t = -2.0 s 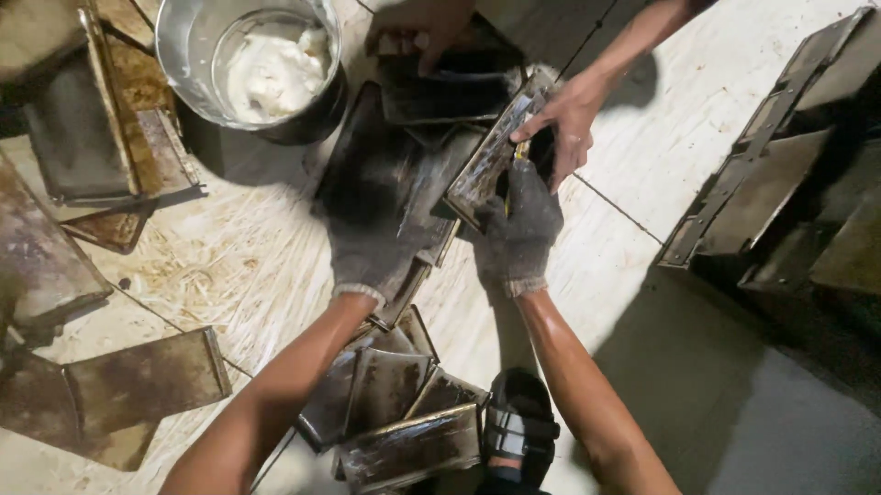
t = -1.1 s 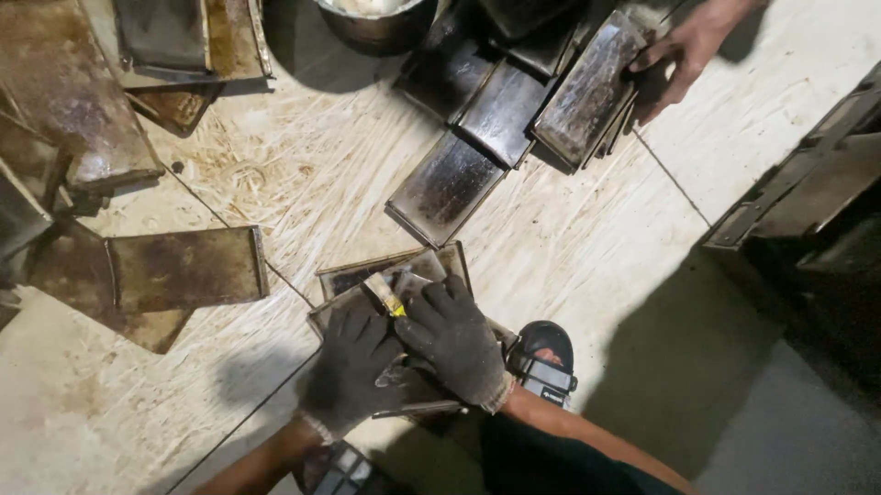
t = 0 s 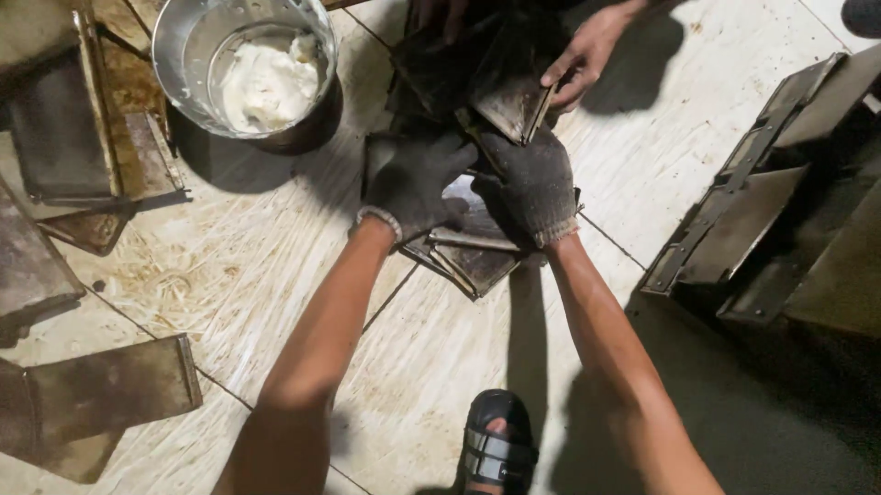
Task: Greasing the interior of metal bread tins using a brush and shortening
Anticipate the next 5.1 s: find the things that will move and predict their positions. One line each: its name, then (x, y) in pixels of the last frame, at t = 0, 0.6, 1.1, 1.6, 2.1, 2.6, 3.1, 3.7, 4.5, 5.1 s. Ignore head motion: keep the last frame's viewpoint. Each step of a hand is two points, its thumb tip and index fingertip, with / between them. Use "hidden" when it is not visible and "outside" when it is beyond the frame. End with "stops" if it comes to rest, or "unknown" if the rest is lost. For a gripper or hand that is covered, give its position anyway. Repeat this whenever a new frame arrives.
yellow-handled brush: (475, 138) (435, 165) hidden hidden hidden (316, 172) (290, 198) (227, 264) (114, 383) outside
saucepan of shortening: (248, 69) (248, 69) (248, 69) (248, 69) (237, 47) (218, 280) (185, 364) stops
rectangular metal tin lid: (113, 389) (113, 389) (113, 389) (113, 389) (113, 389) (113, 389) (121, 413) (114, 424) (92, 431) (125, 439)
pile of greased tin lids: (465, 213) (488, 224) stops
left hand: (468, 214)/(477, 158) (344, 316)/(335, 247) (188, 426)/(115, 377) (186, 152)/(134, 114) (191, 55)/(146, 3) (219, 275)/(177, 237) (173, 420)/(144, 357) (148, 450)/(122, 419) (127, 470)/(75, 423) (54, 484)/(71, 481)
right hand: (464, 176)/(473, 133) (424, 197)/(436, 141) (233, 114)/(191, 62) outside outside (291, 185)/(294, 135) (295, 216)/(274, 173) (229, 321)/(200, 293) (127, 393)/(128, 353) outside

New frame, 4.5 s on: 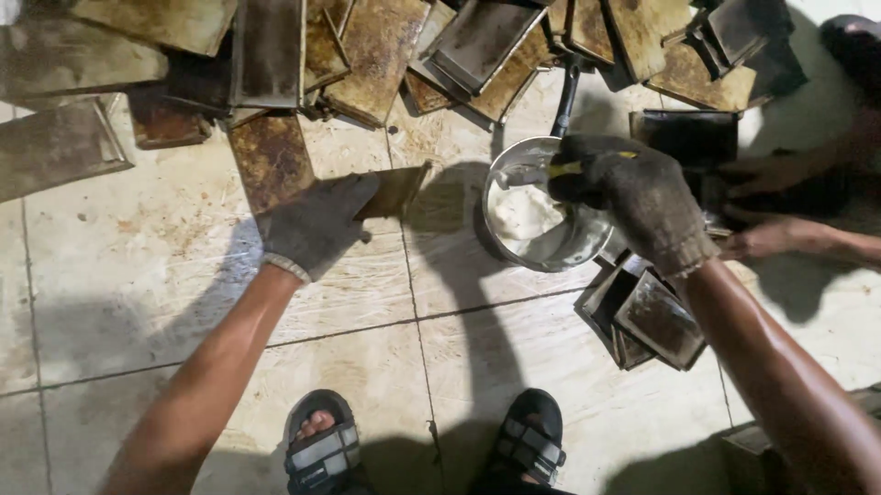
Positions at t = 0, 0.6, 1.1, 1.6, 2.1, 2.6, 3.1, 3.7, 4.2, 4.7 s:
yellow-handled brush: (551, 172) (371, 213) (445, 195) (398, 310) (422, 228) (504, 226) (395, 330) (430, 303) (596, 381) (665, 377)
rectangular metal tin lid: (365, 197) (392, 217) (399, 229) (391, 212) (395, 218) (407, 241) (422, 239) (441, 243) (612, 242) (682, 240)
left hand: (372, 236)/(375, 183) (357, 205)/(362, 211) (359, 233)/(369, 229) (353, 208)/(366, 217) (353, 206)/(363, 227) (366, 224)/(378, 234) (376, 237)/(384, 238) (398, 246)/(412, 247) (595, 213)/(595, 222) (699, 218)/(665, 213)
right hand: (577, 180)/(563, 164) (411, 269)/(385, 233) (453, 229)/(434, 187) (432, 350)/(401, 308) (435, 297)/(450, 264) (471, 235)/(454, 209) (426, 369)/(391, 343) (468, 354)/(434, 314) (597, 412)/(580, 367) (657, 395)/(660, 361)

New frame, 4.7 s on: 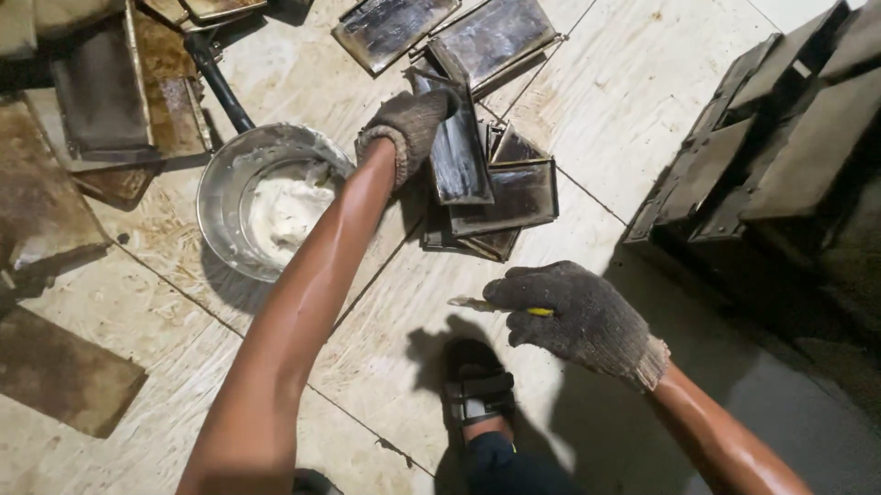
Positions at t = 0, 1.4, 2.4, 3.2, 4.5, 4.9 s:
yellow-handled brush: (502, 307) (322, 321) outside (154, 479) (460, 267) (554, 209)
rectangular metal tin lid: (453, 138) (469, 153) stops
rectangular metal tin lid: (66, 371) outside (138, 387) (176, 353) (378, 180) (474, 97)
left hand: (447, 108)/(428, 117) outside outside (53, 404)/(23, 340) (349, 116)/(371, 96) (449, 59)/(448, 59)
right hand: (506, 331)/(490, 293) (352, 337)/(300, 306) outside (298, 492)/outside (489, 282)/(466, 261) (557, 228)/(574, 202)

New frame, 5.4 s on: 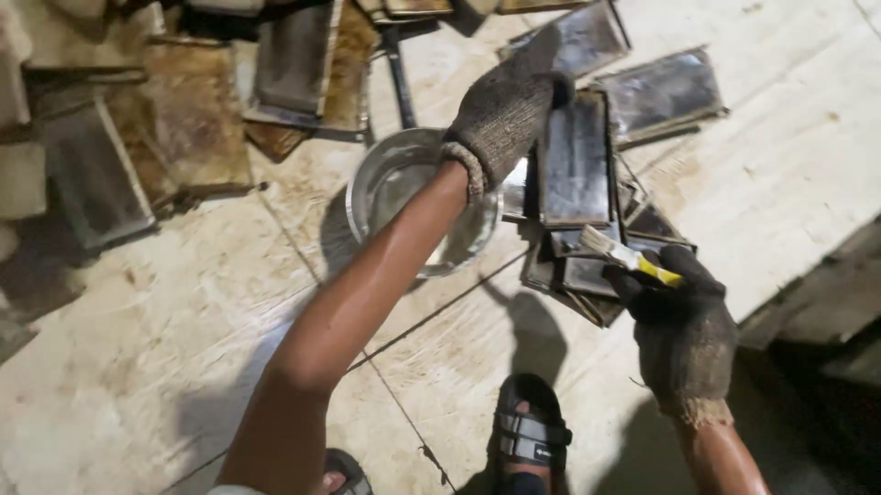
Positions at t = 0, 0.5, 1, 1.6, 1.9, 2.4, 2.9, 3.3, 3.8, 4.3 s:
yellow-handled brush: (633, 260) (528, 254) (531, 242) (473, 254) (381, 290) (212, 377) (296, 316) (229, 431) (255, 255) (312, 329)
rectangular metal tin lid: (574, 158) (558, 174) stops
rectangular metal tin lid: (295, 58) (295, 58) (310, 70) (260, 153) (205, 270) (249, 291) (284, 304) (246, 282) (280, 291) (277, 281)
left hand: (551, 90)/(540, 46) (286, 72)/(237, 40) (281, 96)/(262, 97) (239, 196)/(241, 200) (191, 362)/(210, 334) (247, 439)/(232, 361) (252, 436)/(244, 356) (228, 412)/(209, 340) (239, 416)/(232, 344) (231, 407)/(223, 337)
right hand: (622, 284)/(659, 259) (535, 275)/(539, 248) (539, 268)/(544, 239) (495, 276)/(487, 248) (425, 313)/(384, 272) (286, 431)/(240, 418) (262, 337)/(219, 305) (320, 482)/(245, 442) (316, 334)/(266, 310) (321, 356)/(291, 323)

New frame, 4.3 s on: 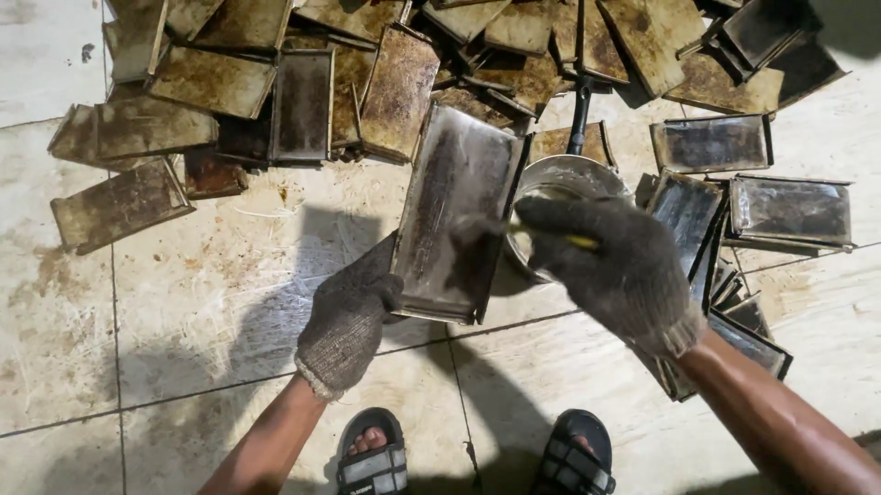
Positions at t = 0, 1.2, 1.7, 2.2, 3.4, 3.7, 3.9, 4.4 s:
yellow-handled brush: (530, 231) (742, 322) (788, 342) (623, 239) (591, 198) (580, 195) (530, 209) (428, 274)
rectangular metal tin lid: (460, 210) (692, 209) (760, 232) stops
rectangular metal tin lid: (396, 94) (396, 94) (396, 94) (396, 94) (381, 84) (456, 199) (476, 255) (461, 249)
left hand: (385, 294)/(398, 239) (641, 227)/(637, 233) (739, 226)/(711, 214) (482, 107)/(442, 53) (412, 101)/(380, 46) (422, 190)/(433, 189) (433, 258)/(446, 250) (420, 249)/(432, 252)
right hand: (527, 254)/(518, 221) (751, 341)/(746, 318) (805, 368)/(804, 343) (635, 269)/(638, 230) (596, 214)/(597, 196) (588, 214)/(585, 187) (550, 242)/(544, 187) (467, 361)/(435, 305)

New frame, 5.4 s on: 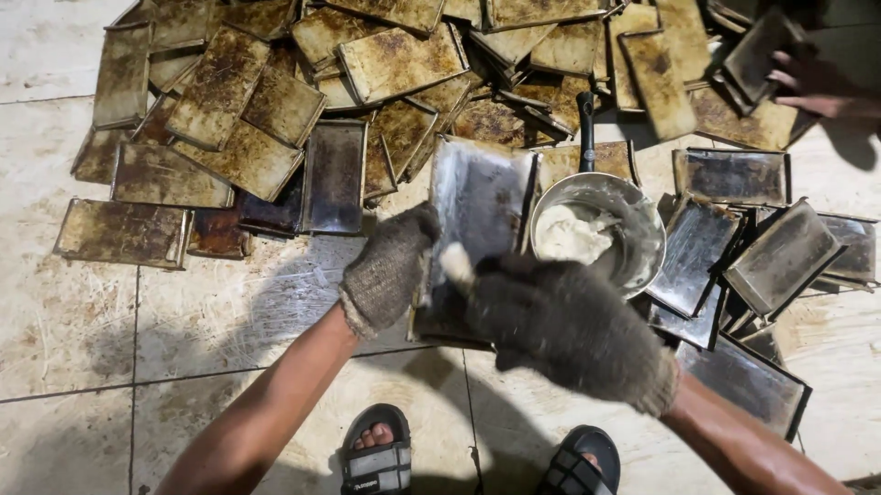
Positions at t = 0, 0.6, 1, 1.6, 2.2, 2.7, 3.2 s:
yellow-handled brush: (458, 268) (546, 183) (472, 278) (510, 291) (546, 303) (692, 299) (794, 365)
rectangular metal tin lid: (475, 241) (478, 257) (458, 223) (467, 254) (464, 229) (682, 213) (734, 238)
left hand: (436, 246)/(444, 248) (445, 256)/(457, 257) (422, 225)/(432, 223) (444, 240)/(459, 248) (432, 204)/(421, 186) (676, 182)/(688, 190) (777, 218)/(749, 212)
right hand: (492, 340)/(456, 287) (541, 226)/(529, 197) (503, 360)/(470, 304) (530, 243)/(533, 215) (544, 318)/(537, 300) (692, 320)/(721, 306) (857, 404)/(828, 391)

